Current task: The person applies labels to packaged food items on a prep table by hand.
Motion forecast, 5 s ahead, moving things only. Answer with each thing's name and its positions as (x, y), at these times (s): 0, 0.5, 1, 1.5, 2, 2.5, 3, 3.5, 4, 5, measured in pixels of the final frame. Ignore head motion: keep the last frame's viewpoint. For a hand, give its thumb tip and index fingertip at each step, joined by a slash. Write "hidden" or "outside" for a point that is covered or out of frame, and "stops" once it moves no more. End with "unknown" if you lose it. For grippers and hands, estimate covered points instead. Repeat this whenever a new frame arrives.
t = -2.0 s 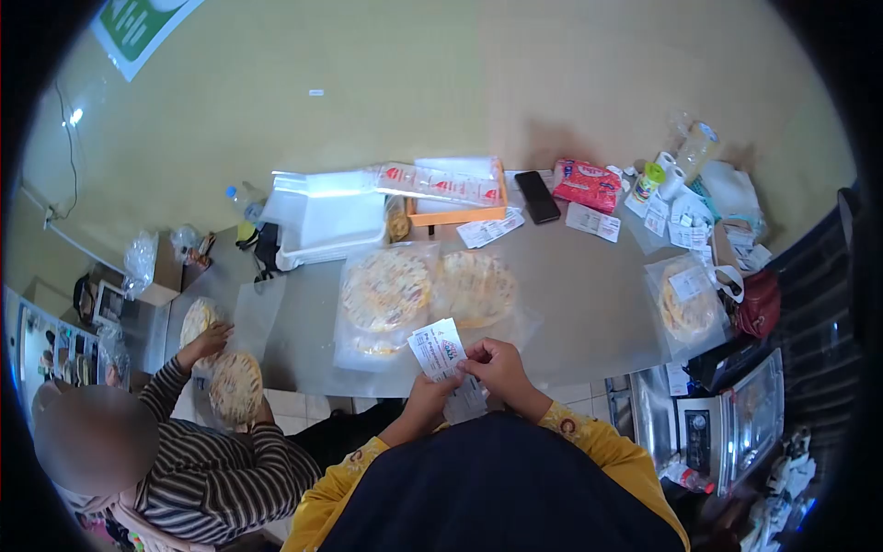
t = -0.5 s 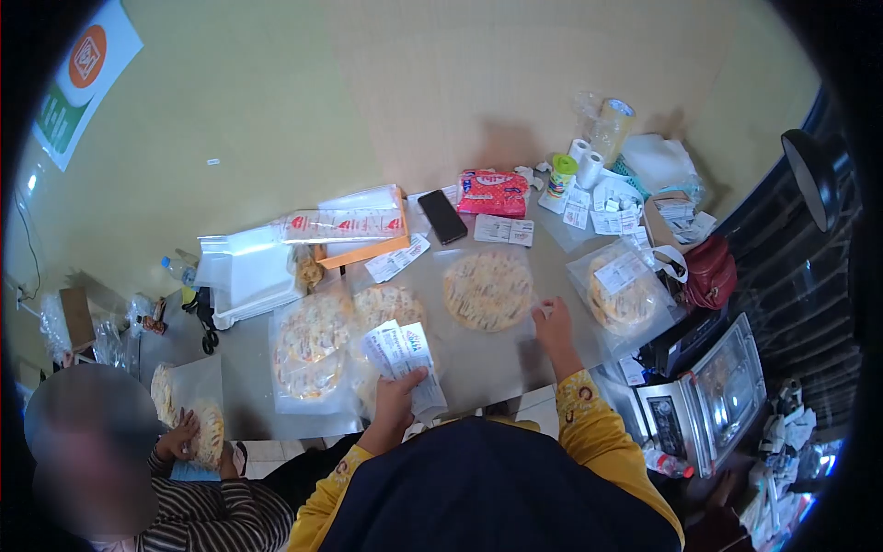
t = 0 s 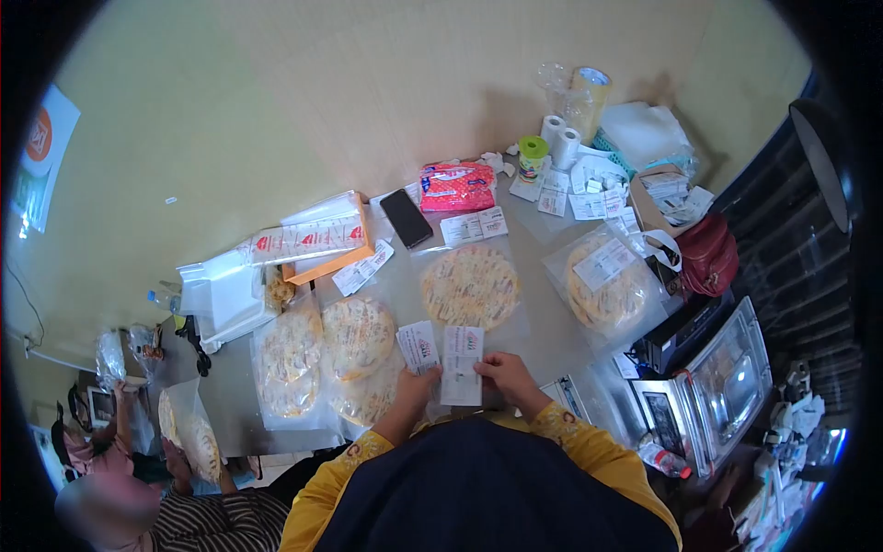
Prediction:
stack of white paper labels: (419, 351) (436, 366) (441, 382) (441, 388) (422, 392) (422, 384) (392, 391) (314, 422) (296, 433) (268, 400)
pizza in clear plastic bag: (470, 288) (470, 288) (470, 288) (471, 309) (477, 311) (594, 279) (612, 285) stops
white printed paper label: (462, 364) (493, 370) (493, 342) (465, 307) (467, 304) (589, 264) (620, 267) stops
white printed paper label: hidden hidden hidden hidden hidden hidden hidden hidden (330, 436) (343, 407)
left hand: (441, 369)/(440, 359) (442, 358)/(449, 350) (443, 372)/(456, 360) (445, 380)/(460, 370) (421, 382)/(436, 371) (427, 381)/(431, 363) (409, 393)/(407, 382) (333, 434)/(332, 423) (303, 442)/(309, 433) (264, 399)/(271, 389)
right hand: (476, 368)/(476, 369) (509, 371)/(512, 374) (507, 351)/(507, 353) (477, 325)/(475, 321) (498, 313)/(488, 306) (643, 271)/(630, 263) (586, 319)/(594, 303) (331, 427)/(334, 425) (319, 432)/(321, 428) (337, 408)/(340, 402)

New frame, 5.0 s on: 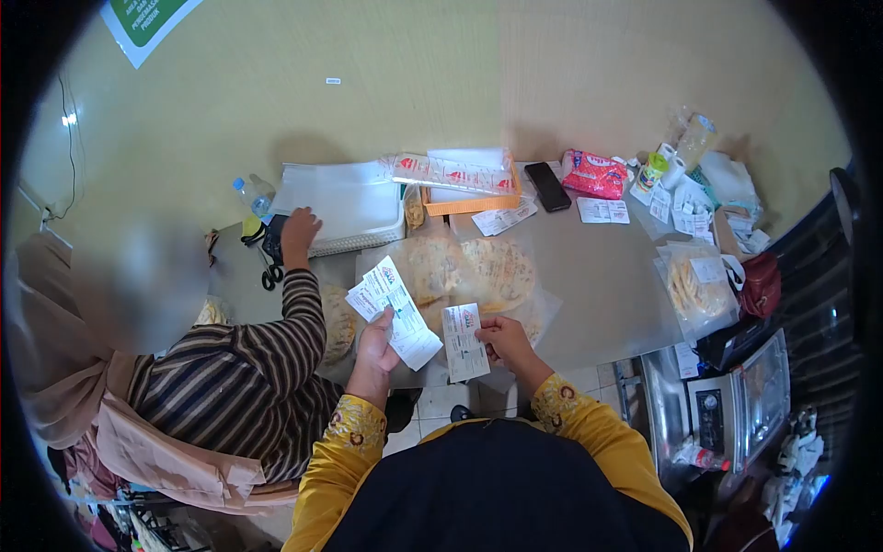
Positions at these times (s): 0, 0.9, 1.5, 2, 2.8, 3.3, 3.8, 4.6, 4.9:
stack of white paper labels: (393, 312) (405, 350) (433, 355) (518, 315) (518, 305) (460, 331) (482, 345) (499, 359) (522, 346)
pizza in clear plastic bag: (421, 266) (409, 286) (439, 296) (625, 295) (643, 297) stops
pizza in clear plastic bag: (495, 273) (495, 273) (495, 273) (495, 273) (495, 273) (495, 273) (495, 273) (520, 292) (556, 284)
white printed paper label: (465, 341) (413, 289) (530, 286) (626, 284) (647, 289) stops
white printed paper label: hidden hidden hidden hidden (553, 303) (524, 358) (522, 322) (515, 286) (543, 279)
left hand: (390, 308)/(400, 300) (405, 357)/(420, 347) (427, 355)/(444, 346) (520, 325)/(527, 317) (538, 324)/(533, 315) (468, 327)/(474, 315) (493, 344)/(500, 325) (511, 360)/(512, 339) (530, 350)/(532, 326)
right hand: (477, 333)/(478, 329) (431, 301)/(427, 296) (468, 284)/(456, 280) (659, 298)/(651, 294) (564, 301)/(559, 301) (535, 357)/(536, 361) (530, 330)/(532, 336) (543, 322)/(529, 319) (579, 279)/(563, 278)

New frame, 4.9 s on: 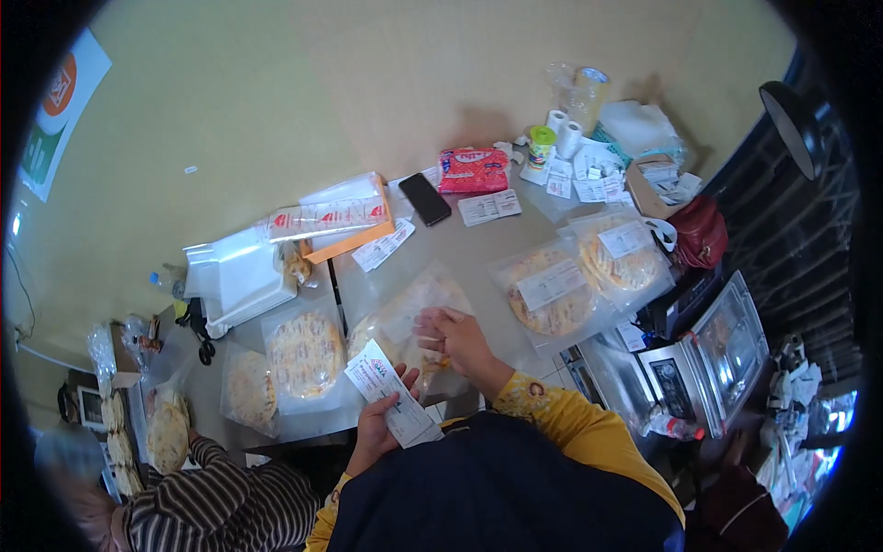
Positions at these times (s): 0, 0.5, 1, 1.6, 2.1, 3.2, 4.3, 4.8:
stack of white paper labels: (390, 393) (402, 385) (378, 403) (317, 424) (315, 431) (380, 388) (374, 399) (378, 400)
pizza in clear plastic bag: (421, 319) (551, 291) stops
pizza in clear plastic bag: (373, 345) (373, 345) (373, 345) (383, 359) (388, 351) (405, 331) stops
white printed paper label: (408, 316) (550, 275) (541, 264) stops
white printed paper label: hidden hidden hidden hidden hidden hidden (466, 415) (438, 357)
left hand: (395, 398)/(401, 370) (406, 391)/(409, 364) (384, 406)/(387, 383) (337, 426)/(334, 416) (331, 430)/(327, 420) (403, 404)/(400, 390) (381, 404)/(393, 391) (387, 402)/(401, 390)
right hand: (438, 312)/(425, 312) (596, 296)/(583, 292) (589, 292)/(582, 284) (418, 406)/(429, 398) (420, 375)/(425, 381) (396, 393)/(401, 384) (469, 409)/(471, 410) (447, 361)/(445, 362)

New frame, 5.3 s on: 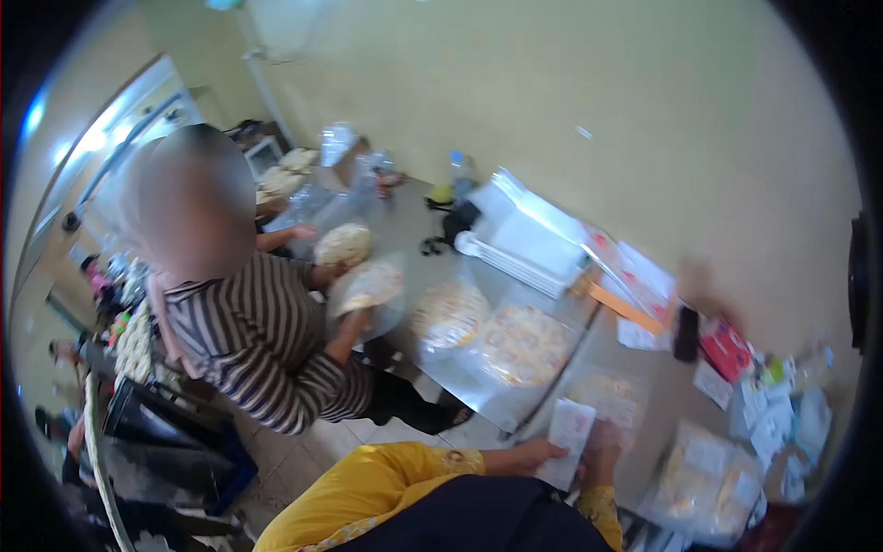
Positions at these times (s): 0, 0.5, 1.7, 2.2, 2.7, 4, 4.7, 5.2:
stack of white paper labels: (566, 442) (533, 436) (671, 483) (638, 425) (448, 387) (474, 398) (502, 404) (516, 339)
pizza in clear plastic bag: (604, 411) (613, 416) (696, 475) stops
pizza in clear plastic bag: (523, 345) (523, 345) (523, 345) (523, 345) (525, 344) (557, 378) (557, 378) (583, 368)
white printed paper label: (611, 411) (613, 408) (705, 468) stops
left hand: (569, 450)/(579, 453) (539, 440)/(550, 438) (669, 492)/(669, 495) (640, 447)/(644, 436) (465, 403)/(468, 393) (477, 404)/(484, 405) (502, 409)/(508, 411) (523, 349)/(534, 350)
right hand: (596, 430)/(594, 427) (625, 475)/(628, 477) (709, 518)/(705, 524) (724, 469)/(730, 467) (538, 388)/(536, 400) (570, 426)/(569, 429) (580, 419)/(575, 431) (639, 372)/(632, 388)

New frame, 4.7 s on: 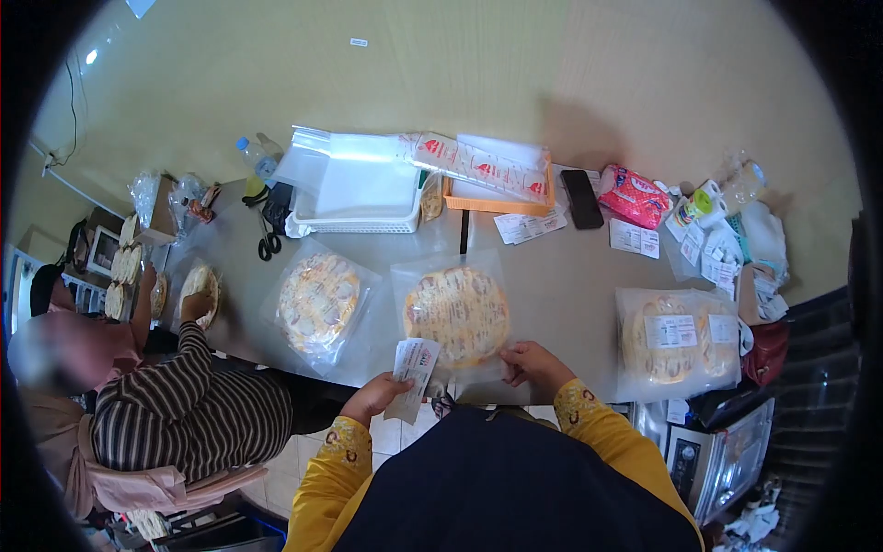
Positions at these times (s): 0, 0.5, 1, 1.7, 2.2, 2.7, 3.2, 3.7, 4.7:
stack of white paper labels: (411, 377) (365, 328) (443, 309) (492, 341) (474, 373) (494, 372) (511, 352) (514, 363) (461, 364)
pizza in clear plastic bag: (455, 316) (470, 308) (532, 305) (562, 307) (562, 307) (562, 307) (562, 307) (554, 315) (614, 346)
pizza in clear plastic bag: hidden (473, 327) (534, 322) (531, 305) stops
white printed paper label: hidden hidden hidden hidden (485, 366) (541, 421) (541, 378) (550, 312) (608, 318)
left hand: (414, 383)/(422, 379) (378, 336)/(393, 326) (454, 323)/(468, 313) (503, 361)/(510, 345) (484, 393)/(498, 380) (503, 375)/(517, 369) (522, 352)/(535, 344) (526, 373)/(537, 360) (466, 366)/(479, 352)
right hand: (502, 350)/(505, 364) (537, 292)/(537, 314) (597, 304)/(590, 324) (536, 347)/(542, 336) (502, 373)/(502, 367) (558, 421)/(559, 418) (564, 389)/(564, 389) (568, 326)/(566, 323) (687, 340)/(674, 327)

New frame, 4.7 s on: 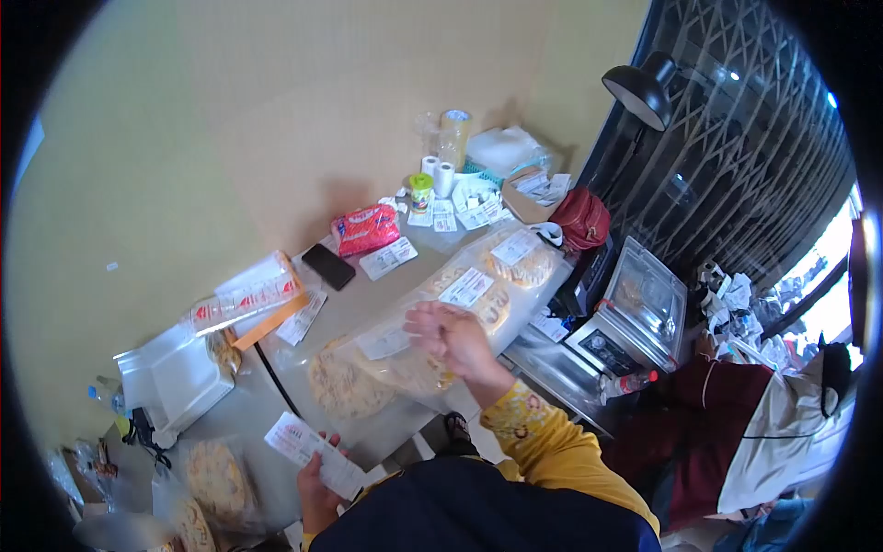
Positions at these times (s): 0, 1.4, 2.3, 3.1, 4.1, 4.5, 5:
stack of white paper labels: (315, 454) (370, 381) (331, 457) (345, 456) (334, 449) (327, 481) outside
pizza in clear plastic bag: (410, 352) (463, 305) (463, 305) (463, 305) (463, 305) (463, 305) hidden
pizza in clear plastic bag: (348, 379) (348, 379) (348, 379) (348, 379) (343, 381) (318, 411) (318, 411)
white printed paper label: (389, 338) (461, 295) (461, 295) (461, 295) (461, 295) (461, 295) hidden
white printed paper label: hidden hidden (334, 451) (423, 420) (348, 374) (327, 396) (327, 396)
left hand: (316, 453)/(321, 436) (398, 392)/(392, 382) (348, 471)/(351, 456) (343, 451)/(354, 440) (331, 446)/(346, 432) (319, 479)/(333, 465) outside/(291, 542)
right hand: (437, 305)/(421, 306) (425, 352)/(424, 337) (350, 451)/(351, 442) (433, 414)/(434, 417) (363, 389)/(364, 388) (367, 437)/(365, 436) (324, 524)/(318, 522)

